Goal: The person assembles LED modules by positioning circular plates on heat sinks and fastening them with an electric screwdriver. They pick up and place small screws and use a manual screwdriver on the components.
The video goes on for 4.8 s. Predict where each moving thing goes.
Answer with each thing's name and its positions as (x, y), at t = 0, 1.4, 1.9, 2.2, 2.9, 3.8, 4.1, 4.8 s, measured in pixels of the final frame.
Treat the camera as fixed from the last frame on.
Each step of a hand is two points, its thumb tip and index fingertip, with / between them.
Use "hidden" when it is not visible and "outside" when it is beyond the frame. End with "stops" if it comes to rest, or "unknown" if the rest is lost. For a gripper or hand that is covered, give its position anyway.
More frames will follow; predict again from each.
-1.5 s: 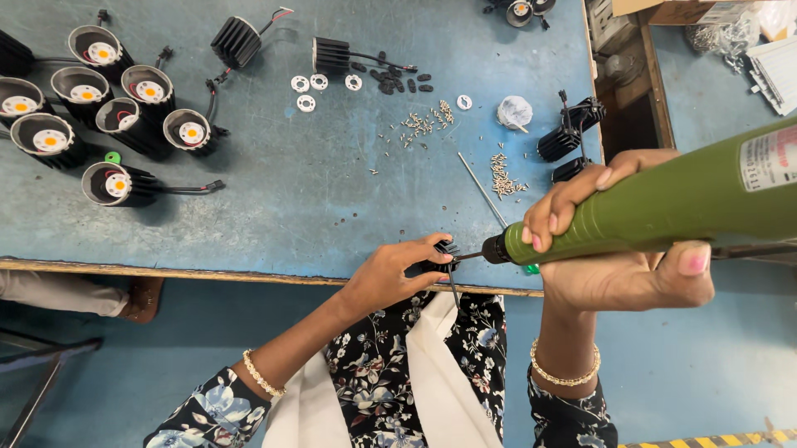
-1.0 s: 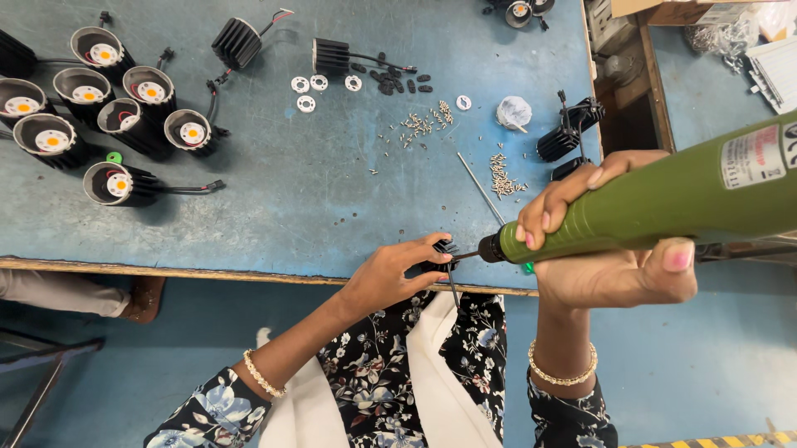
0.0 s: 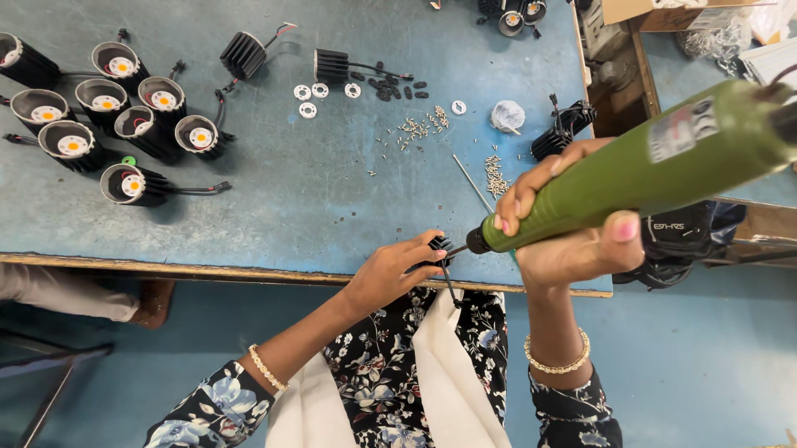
green electric screwdriver: (616, 177) (603, 170) (638, 181) (660, 210) (660, 258) (688, 188) (676, 138) (676, 138)
left hand: (438, 272)/(438, 255) (438, 274)/(436, 252) (441, 274)/(438, 247) (442, 275)/(442, 231) (433, 256)/(428, 227) (448, 276)/(429, 215) (448, 281)/(437, 218) (440, 278)/(444, 247)
right hand: (636, 215)/(562, 175) (629, 212)/(558, 175) (678, 226)/(584, 177) (714, 254)/(595, 192) (709, 265)/(591, 207) (709, 185)/(677, 153) (497, 258)/(496, 255) (439, 281)/(456, 254)

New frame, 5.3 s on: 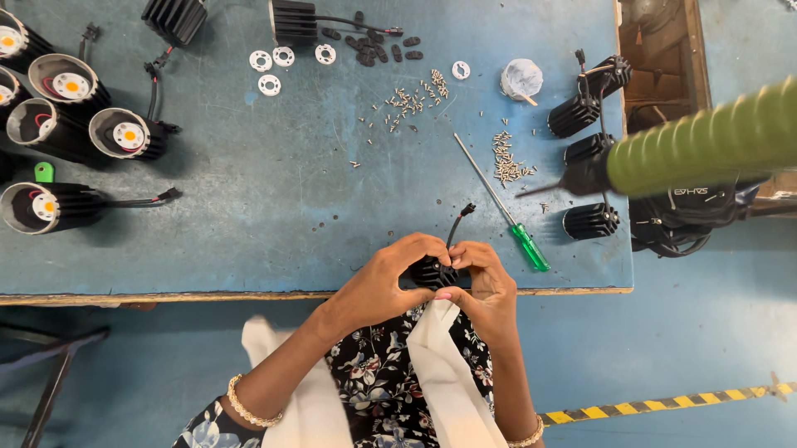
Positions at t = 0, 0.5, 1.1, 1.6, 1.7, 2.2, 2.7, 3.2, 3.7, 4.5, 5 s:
black finned heat sink with cable: (433, 271) (433, 270) (432, 271) (430, 265) (431, 267) (438, 278) (422, 290) (438, 290) (428, 264) stops
manual screwdriver with green handle: (502, 207) (502, 207) (502, 207) (502, 207) (502, 207) (502, 207) (500, 231) (605, 239) (606, 324) (582, 294) (556, 266)
left hand: (437, 297)/(443, 260) (440, 297)/(445, 260) (440, 294)/(444, 255) (438, 288)/(442, 255) (438, 290)/(442, 256) (452, 300)/(447, 262) (440, 315)/(442, 277) (453, 321)/(458, 272) (443, 294)/(437, 223) stops
right hand: (439, 293)/(456, 265) (441, 291)/(457, 264) (461, 273)/(459, 263) (458, 270)/(460, 263) (459, 271)/(461, 265) (469, 270)/(470, 263) (529, 273)/(543, 259) (694, 300)/(681, 293) (787, 423)/(750, 351) (724, 352)/(707, 310) (620, 263)/(646, 267)

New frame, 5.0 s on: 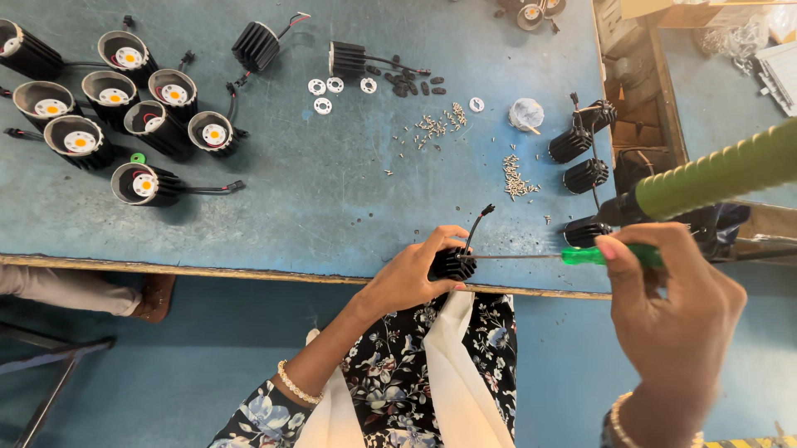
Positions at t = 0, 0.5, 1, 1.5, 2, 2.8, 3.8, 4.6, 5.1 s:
manual screwdriver with green handle: (560, 256) (543, 229) (542, 242) (547, 237) (535, 251) (486, 223) stops
left hand: (464, 289)/(462, 234) (463, 288)/(460, 232) (468, 286)/(470, 251) (469, 285)/(469, 252) (470, 286)/(468, 254) (467, 277)/(468, 251) (468, 277)/(470, 246) (401, 158)/(398, 155) (392, 160)/(382, 163)
right hand: (605, 239)/(623, 245) (569, 212)/(573, 197) (586, 247)/(559, 232) (588, 257)/(585, 219) (570, 318)/(556, 301) (473, 263)/(473, 249) (475, 266)/(488, 238) (480, 272)/(497, 248) (477, 272)/(483, 251)

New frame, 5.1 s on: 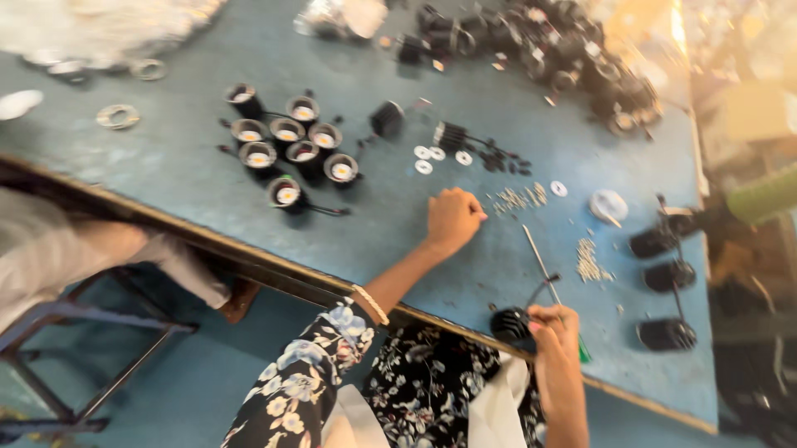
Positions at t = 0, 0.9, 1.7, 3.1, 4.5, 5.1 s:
green electric screwdriver: (762, 199) (697, 289) (710, 326) (745, 250) (718, 249) (717, 263)
black finned heat sink with cable: (513, 326) (509, 318) (517, 323) (530, 310) (519, 312) (522, 314)
left hand: (487, 214)/(479, 214) (536, 330)/(546, 311) (550, 342)/(556, 317) (525, 322)/(559, 288) (529, 337)/(535, 302) (524, 335)/(532, 308)
right hand: (536, 329)/(546, 312) (712, 272)/(710, 270) (745, 298)/(731, 318) (779, 286)/(677, 250) (752, 279)/(656, 249) (732, 290)/(648, 258)

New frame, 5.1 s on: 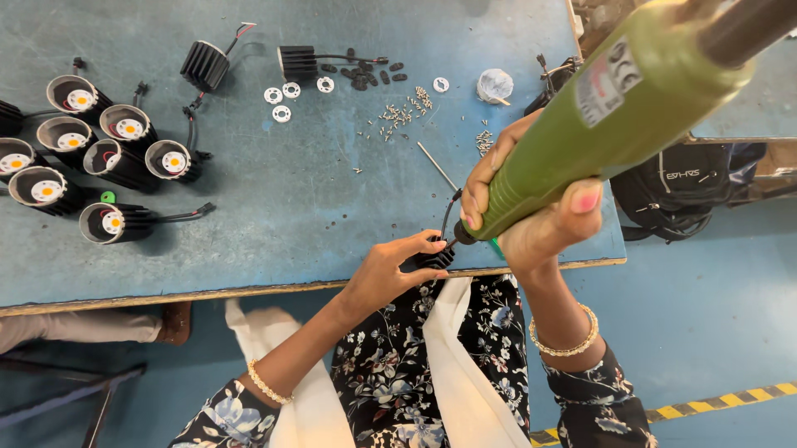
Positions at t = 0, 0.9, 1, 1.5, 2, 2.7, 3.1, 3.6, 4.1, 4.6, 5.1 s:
green electric screwdriver: (583, 134) (569, 144) (562, 143) (551, 150) (682, 127) (595, 143) (587, 150) (574, 138) (639, 142) (641, 170) (646, 174)
right hand: (601, 195)/(511, 164) (597, 206)/(500, 171) (595, 206)/(499, 169) (592, 206)/(491, 173) (740, 207)/(560, 162) (646, 199)/(521, 171) (574, 211)/(516, 168) (480, 163)/(499, 161) (546, 163)/(551, 166) (679, 229)/(567, 178) (690, 237)/(572, 183)

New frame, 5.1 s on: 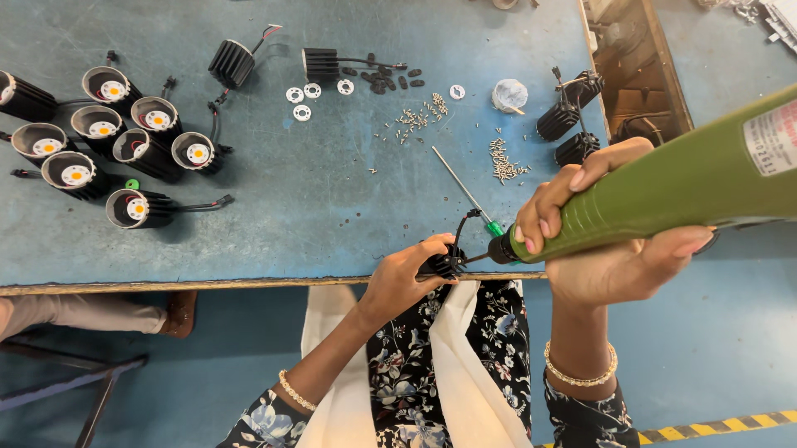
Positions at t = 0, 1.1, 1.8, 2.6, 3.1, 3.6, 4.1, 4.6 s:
green electric screwdriver: (673, 184) (657, 175) (631, 150) (600, 152) (602, 151) (598, 144) (593, 154) (591, 154)
right hand: (717, 245)/(595, 190) (696, 230)/(585, 179) (654, 200)/(556, 168) (629, 215)/(528, 178) (631, 212)/(520, 186) (623, 208)/(526, 172) (627, 212)/(520, 176) (620, 211)/(519, 174)

